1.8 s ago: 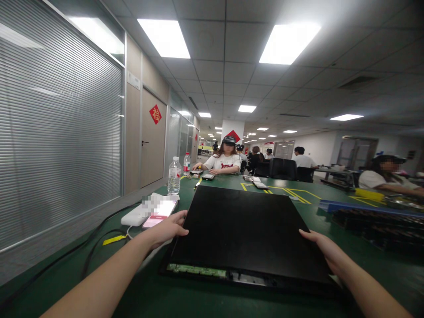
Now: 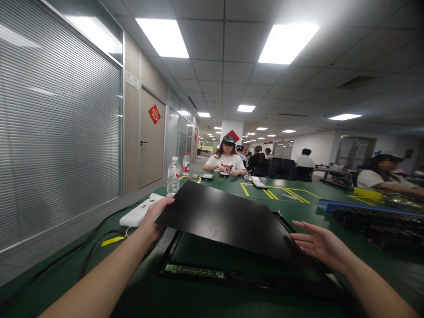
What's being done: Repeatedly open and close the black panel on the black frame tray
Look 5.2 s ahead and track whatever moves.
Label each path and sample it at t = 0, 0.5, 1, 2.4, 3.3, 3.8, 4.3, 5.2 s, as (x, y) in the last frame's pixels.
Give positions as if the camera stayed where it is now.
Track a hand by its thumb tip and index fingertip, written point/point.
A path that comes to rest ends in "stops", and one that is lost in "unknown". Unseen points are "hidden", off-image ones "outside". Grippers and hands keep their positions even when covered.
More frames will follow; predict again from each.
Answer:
black rectangular panel: (229, 218) (233, 220) (237, 225) (238, 229) stops
left hand: (175, 201)/(179, 195) (180, 202)/(183, 197) (187, 208)/(190, 203) (190, 212)/(194, 209) (191, 214)/(197, 210) (192, 216)/(197, 212) (192, 217)/(198, 213) (191, 216)/(195, 211)
right hand: (300, 225)/(293, 223) (306, 227)/(299, 221) (307, 226)/(303, 224) (302, 228)/(301, 231) (303, 232)/(302, 237) (304, 234)/(301, 239) stops

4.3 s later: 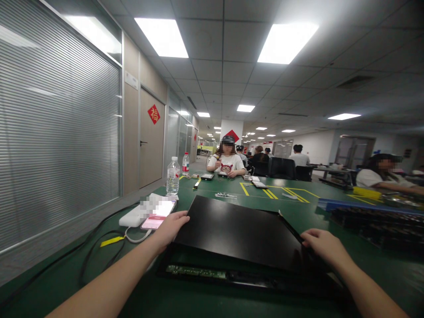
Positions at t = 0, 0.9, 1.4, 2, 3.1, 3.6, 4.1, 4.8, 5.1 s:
left hand: (192, 218)/(198, 214) (190, 216)/(195, 211) (189, 223)/(194, 223) (187, 229)/(190, 230) (188, 230)/(190, 226) (192, 246)/(196, 230) (192, 264)/(204, 249) (191, 246)/(200, 233) (184, 232)/(188, 221)

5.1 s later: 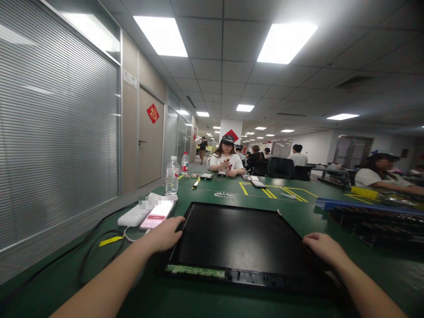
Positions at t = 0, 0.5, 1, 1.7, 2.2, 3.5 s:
black rectangular panel: (239, 236) (239, 235) (240, 229) (241, 229) (243, 229) (246, 214)
left hand: (182, 231)/(187, 221) (181, 235)/(191, 216) (184, 220)/(185, 205) (190, 217)/(186, 208) (190, 219)/(193, 214) (188, 207)/(194, 189)
right hand: (306, 239)/(303, 241) (308, 246)/(303, 245) (310, 245)/(305, 244) (310, 242)/(306, 244) (310, 242)/(307, 244) (304, 223)/(299, 232)

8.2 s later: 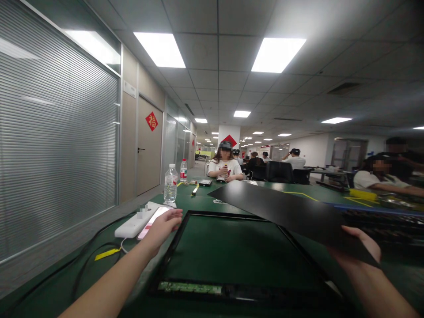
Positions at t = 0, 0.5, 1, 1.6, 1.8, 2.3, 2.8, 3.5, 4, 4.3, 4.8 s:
black rectangular panel: (291, 212) (264, 223) (252, 224) (235, 225) (234, 225) (232, 224) (228, 220) (229, 221) (233, 229) (234, 230) (236, 234)
left hand: (182, 218)/(183, 212) (183, 212)/(185, 212) (185, 216)/(192, 207) (175, 210)/(181, 202) (174, 210)/(180, 200) (171, 209)/(175, 201) (169, 207)/(174, 197) (175, 208)/(177, 197) (179, 213)/(182, 205) (181, 216)/(183, 208) (184, 221)/(188, 213)

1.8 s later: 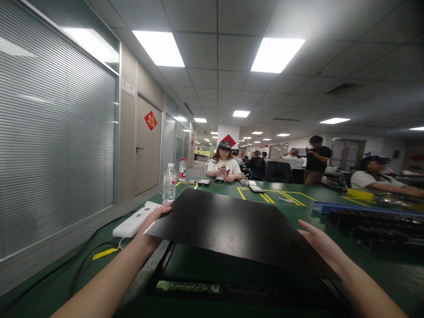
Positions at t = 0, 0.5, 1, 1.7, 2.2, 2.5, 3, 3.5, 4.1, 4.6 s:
black rectangular panel: (232, 224) (229, 223) (225, 219) (227, 220) (230, 228) (232, 229) (234, 233) stops
left hand: (172, 210)/(178, 199) (169, 209)/(173, 200) (167, 206)/(172, 196) (173, 207)/(175, 196) (177, 212)/(180, 204) (179, 215)/(181, 207) (182, 220)/(186, 213) (183, 222)/(187, 214) stops
right hand: (294, 225)/(278, 226) (303, 221)/(287, 224) (312, 217)/(292, 215) (308, 218)/(294, 215) (309, 219)/(294, 221) (306, 219)/(293, 224) (307, 221)/(296, 228) (307, 222)/(297, 229) (301, 224)/(295, 230) (296, 225)/(293, 232)

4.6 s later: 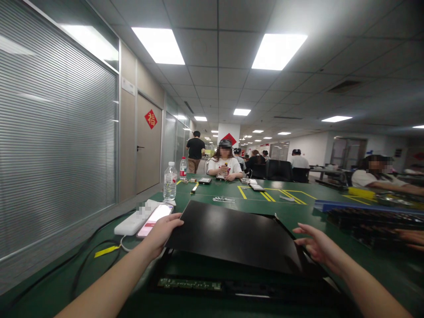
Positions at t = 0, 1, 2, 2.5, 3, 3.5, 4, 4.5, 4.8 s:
black rectangular panel: (235, 234) (234, 238) (235, 238) (235, 242) stops
left hand: (185, 222)/(189, 215) (183, 231)/(189, 223) (186, 228)/(189, 221) (184, 235)/(187, 232) (181, 238)/(184, 237) (180, 240)/(184, 240) (181, 240)/(183, 241) (181, 239)/(186, 232) (182, 240)/(185, 227)
right hand: (298, 224)/(294, 230) (290, 234)/(290, 235) (295, 231)/(294, 235) (296, 232)/(294, 235) (296, 233)/(295, 237) (296, 234)/(294, 239) (296, 235)/(294, 240) stops

